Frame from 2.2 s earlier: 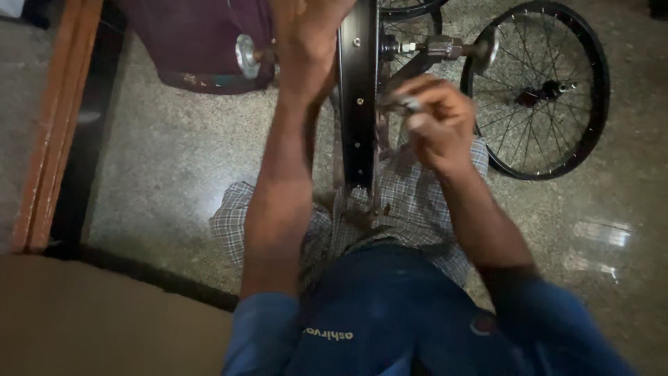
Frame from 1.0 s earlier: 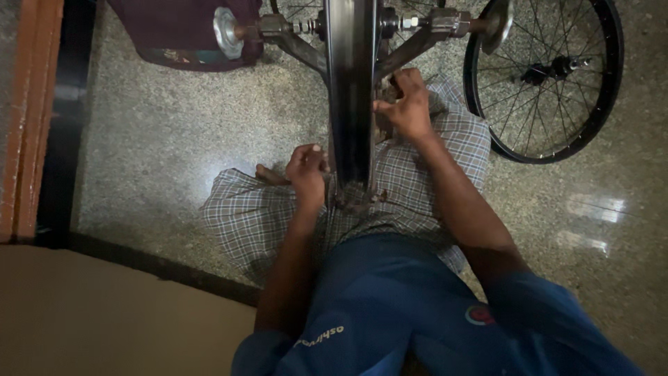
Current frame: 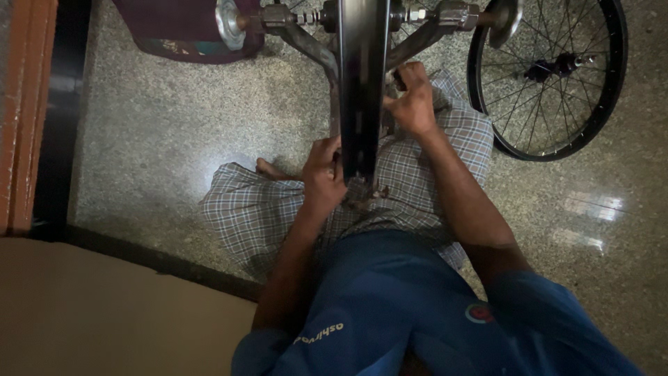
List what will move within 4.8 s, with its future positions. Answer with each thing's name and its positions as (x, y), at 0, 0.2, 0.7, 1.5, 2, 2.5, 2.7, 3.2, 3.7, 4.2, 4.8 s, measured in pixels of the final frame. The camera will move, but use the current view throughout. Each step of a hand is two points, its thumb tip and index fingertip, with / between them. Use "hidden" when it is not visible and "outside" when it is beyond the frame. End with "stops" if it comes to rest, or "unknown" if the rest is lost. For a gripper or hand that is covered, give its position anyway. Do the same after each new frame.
black spoked bicycle wheel: (362, 75) (362, 76) (362, 77) (359, 78) (358, 79) (354, 81) (345, 82) (334, 89) (345, 91) (357, 85) (350, 87)
small round metal spoke wrench: (395, 78) (394, 78) (395, 76) (394, 75) (394, 75) (419, 80) (397, 102) (363, 115) (370, 128) stops
left hand: (340, 153)/(343, 132) (341, 153)/(342, 133) (348, 155)/(345, 131) (352, 188)/(342, 178) (357, 178)/(348, 180) (340, 154)/(342, 151) (342, 113)/(344, 103) (338, 121)/(346, 119) (361, 133)/(359, 116) (344, 154)/(360, 140) (362, 119)/(360, 107)
right hand: (374, 91)/(392, 64) (374, 92)/(391, 67) (374, 90)/(391, 69) (378, 91)/(394, 65) (375, 91)/(392, 63) (411, 80)/(416, 64) (404, 98)/(404, 87) (364, 114)/(358, 106) (374, 130)/(369, 126) (364, 178)/(362, 170) (368, 135)/(367, 128)

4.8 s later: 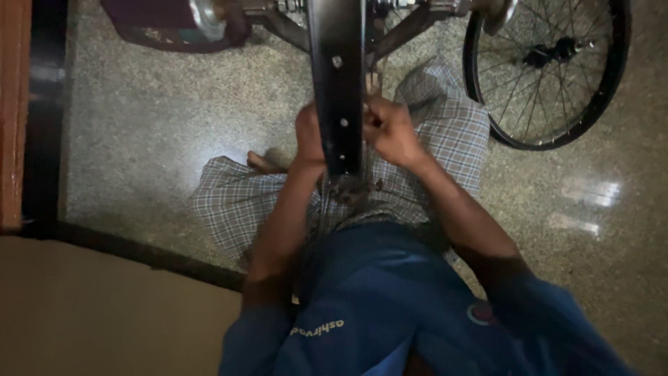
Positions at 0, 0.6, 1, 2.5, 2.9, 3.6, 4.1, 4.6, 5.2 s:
black spoked bicycle wheel: (339, 73) (330, 75) (332, 76) (344, 70) (353, 68) (344, 70) (326, 72) (330, 73) (334, 75)
small round metal spoke wrench: (367, 118) (362, 100) (359, 102) hidden hidden (369, 124) (368, 88) (360, 101) (363, 116)
left hand: (353, 108)/(351, 94) (346, 112)/(344, 94) (345, 110)/(351, 104) (351, 148)/(359, 128) (337, 88)/(352, 88) (361, 113)/(352, 107) (326, 89)/(337, 70) (326, 102)/(341, 101) (358, 113)/(355, 101)
right hand: (361, 123)/(360, 117) (370, 97)/(361, 88) (356, 103)/(355, 103) (358, 167)/(358, 160) (371, 149)/(367, 149) (365, 136)/(358, 115) (377, 92)/(373, 76) (356, 105)/(354, 96) (364, 130)/(365, 122)

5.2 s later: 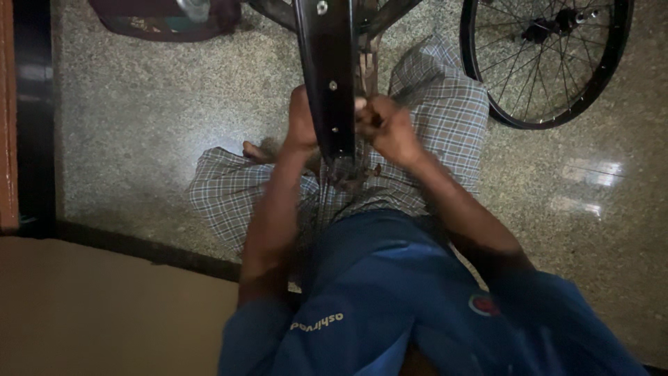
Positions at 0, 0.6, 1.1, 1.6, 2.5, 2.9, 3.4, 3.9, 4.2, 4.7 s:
black spoked bicycle wheel: (331, 68) (346, 59) (349, 56) (347, 57) (360, 57) (354, 59) stops
small round metal spoke wrench: (360, 110) hidden hidden (398, 82) (392, 69) (386, 67) stops
left hand: (355, 106)/(352, 94) (343, 137)/(351, 111) (336, 82)/(324, 56) (350, 91)/(340, 53) (318, 11)/outside (287, 109)/(313, 122) (312, 111)/(321, 122) (339, 126)/(334, 111) (351, 134)/(347, 111) (355, 132)/(346, 111)
right hand: (361, 124)/(363, 116) (361, 164)/(358, 155) (360, 107)/(357, 99) (403, 83)/(404, 64) (375, 66)/(384, 59) (373, 69)/(382, 58) (373, 67)/(383, 58) (375, 68)/(382, 57) (373, 67)/(382, 58) (369, 68)/(380, 55)

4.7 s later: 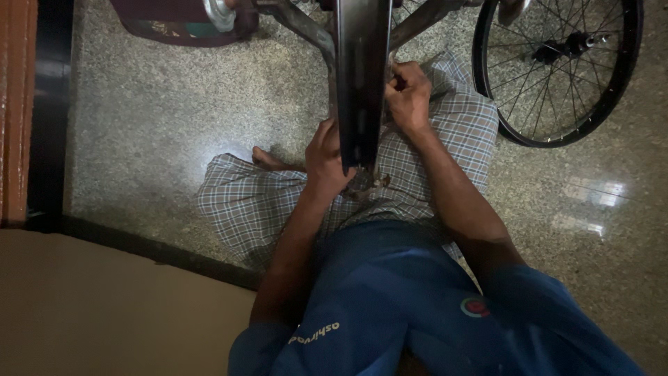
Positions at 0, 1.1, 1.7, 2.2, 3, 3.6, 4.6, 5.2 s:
black spoked bicycle wheel: (362, 71) (357, 71) (340, 69) (338, 71) (343, 71) (350, 69) (360, 8) (357, 10)
small round metal spoke wrench: (392, 79) (389, 76) (376, 90) (366, 101) (371, 121) hidden hidden hidden
left hand: (362, 142)/(354, 121) (354, 168)/(342, 171) (337, 106)/(336, 91) (341, 100)/(350, 105) (371, 129)/(371, 104) (366, 123)/(360, 111) (322, 112)/(315, 65) (323, 106)/(307, 42)
right hand: (377, 79)/(389, 67) (380, 83)/(390, 69) (382, 92)/(381, 76) (366, 100)/(368, 86) (375, 125)/(373, 118) (370, 132)/(365, 119) (333, 74)/(371, 77) (343, 76)/(355, 50)

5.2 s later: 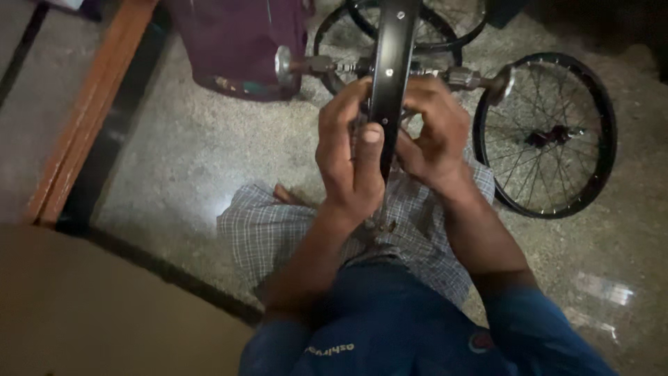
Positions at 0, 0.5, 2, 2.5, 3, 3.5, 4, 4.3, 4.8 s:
black spoked bicycle wheel: (389, 77) (393, 82) (402, 80) (400, 80) (406, 76) (404, 79) (395, 81) stops
small round metal spoke wrench: hidden (417, 71) hidden hidden hidden (443, 38) (409, 122) hidden hidden
left hand: (368, 127)/(362, 86) (381, 150)/(375, 132) (377, 144)/(372, 126) (374, 143)/(367, 126) (382, 146)/(373, 130) (372, 155)/(381, 143) (385, 142)/(372, 114) (387, 146)/(367, 122) (382, 153)/(360, 130)
right hand: (380, 113)/(391, 97) (410, 68)/(415, 62) (400, 133)/(388, 97) (395, 125)/(401, 113) (388, 93)/(396, 76) (431, 69)/(429, 55) (403, 132)/(389, 124) (398, 148)/(398, 135) (368, 136)/(374, 125)

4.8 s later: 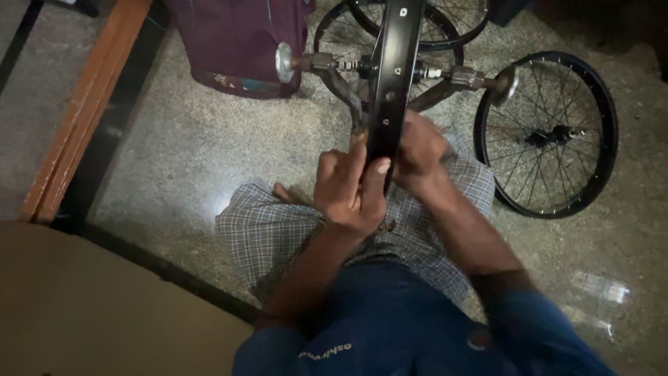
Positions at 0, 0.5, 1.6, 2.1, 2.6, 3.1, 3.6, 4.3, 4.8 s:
black spoked bicycle wheel: (394, 84) (395, 84) (381, 107) (368, 111) stops
small round metal spoke wrench: hidden hidden (444, 146) (412, 154) (409, 153) (416, 152) (415, 152) (388, 176) (424, 130)
left hand: (382, 156)/(361, 132) (383, 157)/(366, 134) (342, 95)/(350, 103) (352, 127)/(347, 112) (358, 113)/(355, 108) (357, 112)/(355, 107) stops
right hand: (369, 137)/(375, 125) (384, 161)/(388, 146) (444, 146)/(447, 145) (411, 154)/(415, 151) (408, 153)/(412, 152) (417, 149)/(418, 145) (415, 151)/(418, 144) (385, 182)/(385, 174) (424, 129)/(421, 125)

